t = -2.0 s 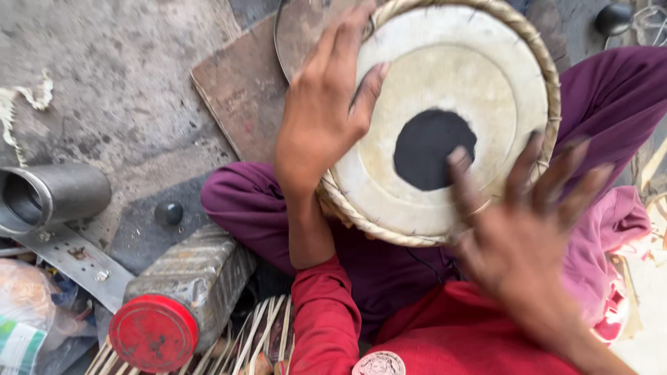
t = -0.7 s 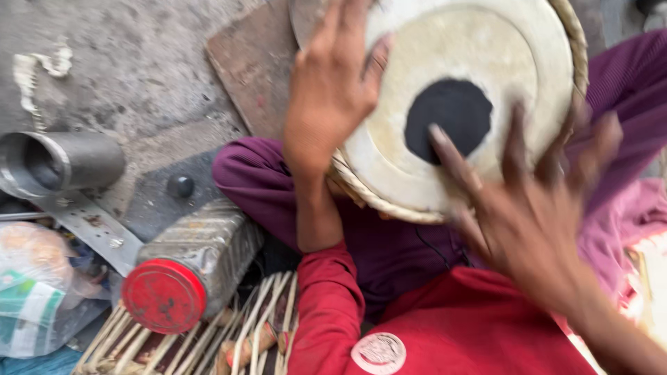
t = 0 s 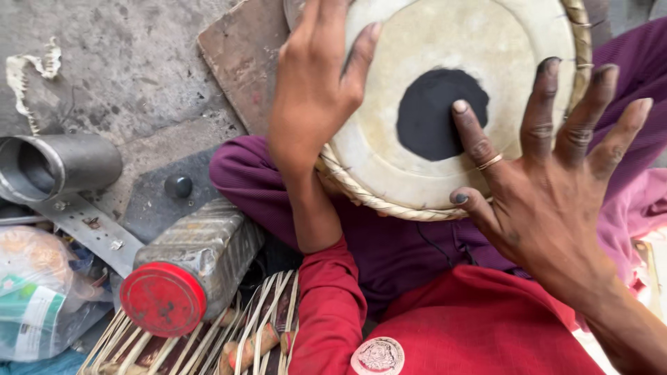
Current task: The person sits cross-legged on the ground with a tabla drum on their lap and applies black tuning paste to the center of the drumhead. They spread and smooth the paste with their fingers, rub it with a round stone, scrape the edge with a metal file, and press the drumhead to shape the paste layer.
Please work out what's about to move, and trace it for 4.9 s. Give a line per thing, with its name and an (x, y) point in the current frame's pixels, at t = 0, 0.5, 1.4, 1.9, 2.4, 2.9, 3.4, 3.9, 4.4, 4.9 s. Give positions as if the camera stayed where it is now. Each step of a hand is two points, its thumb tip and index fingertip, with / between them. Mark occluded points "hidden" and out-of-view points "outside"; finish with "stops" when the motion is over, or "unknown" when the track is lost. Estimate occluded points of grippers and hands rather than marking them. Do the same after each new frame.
large tabla drum with cream head: (450, 89) (452, 92) (451, 87) (451, 84) (449, 85) (442, 78) (442, 78) (442, 78) (442, 78) (447, 87)
left hand: (373, 27)/outside (381, 26)/outside (380, 24)/outside (382, 21)/outside (376, 20)/outside (558, 195)/(564, 158) (589, 244)/(592, 213) (567, 242)/(579, 219) (446, 222)/(479, 203) (364, 44)/outside
right hand: (450, 184)/(459, 112) (441, 206)/(453, 123) (447, 200)/(461, 132) (437, 192)/(445, 128) (447, 169)/(444, 102) (635, 211)/(593, 64) (546, 368)/(563, 176) (637, 177)/(661, 102) (468, 164)/(454, 113) (446, 160)/(434, 105)

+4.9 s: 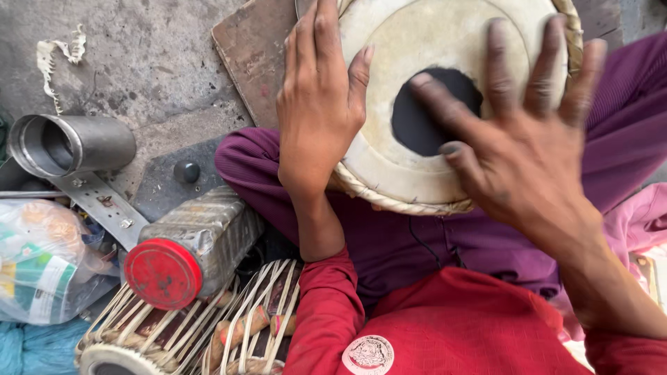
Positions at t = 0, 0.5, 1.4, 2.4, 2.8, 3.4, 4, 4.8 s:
large tabla drum with cream head: (448, 89) (443, 83) (447, 84) (446, 85) (447, 86) (446, 86) (444, 81) (462, 80)
left hand: (370, 43)/outside (364, 44)/outside (372, 45)/outside (371, 50)/outside (370, 57)/(336, 1) (368, 51)/outside (365, 45)/outside (481, 103)/(487, 39)
right hand: (444, 161)/(436, 106) (444, 163)/(442, 102) (454, 172)/(465, 106) (422, 198)/(438, 127) (467, 154)/(465, 98) (468, 165)/(479, 99) (638, 124)/(633, 119) outside

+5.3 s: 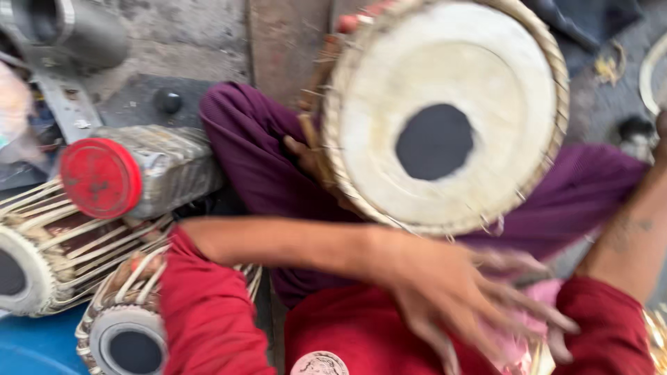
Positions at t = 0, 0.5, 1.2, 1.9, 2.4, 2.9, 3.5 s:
large tabla drum with cream head: (446, 115) (443, 103) (434, 92) (434, 92) (434, 92) (421, 96) (429, 114)
round black polishing stone: (636, 131) (616, 184) (585, 264) (596, 172) (602, 121) (602, 156) (576, 143)
left hand: (511, 312)/(573, 281) (356, 118)/(319, 77) (558, 263)/(569, 219) (477, 217)/(507, 213) (493, 142)/(514, 92) (520, 110)/(539, 14) (475, 162)/(506, 80)

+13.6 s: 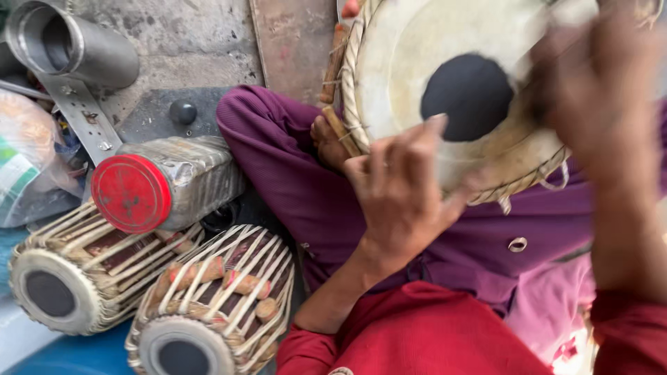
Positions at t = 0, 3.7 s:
large tabla drum with cream head: (464, 83) (435, 29)
left hand: (481, 163)/(426, 123) outside

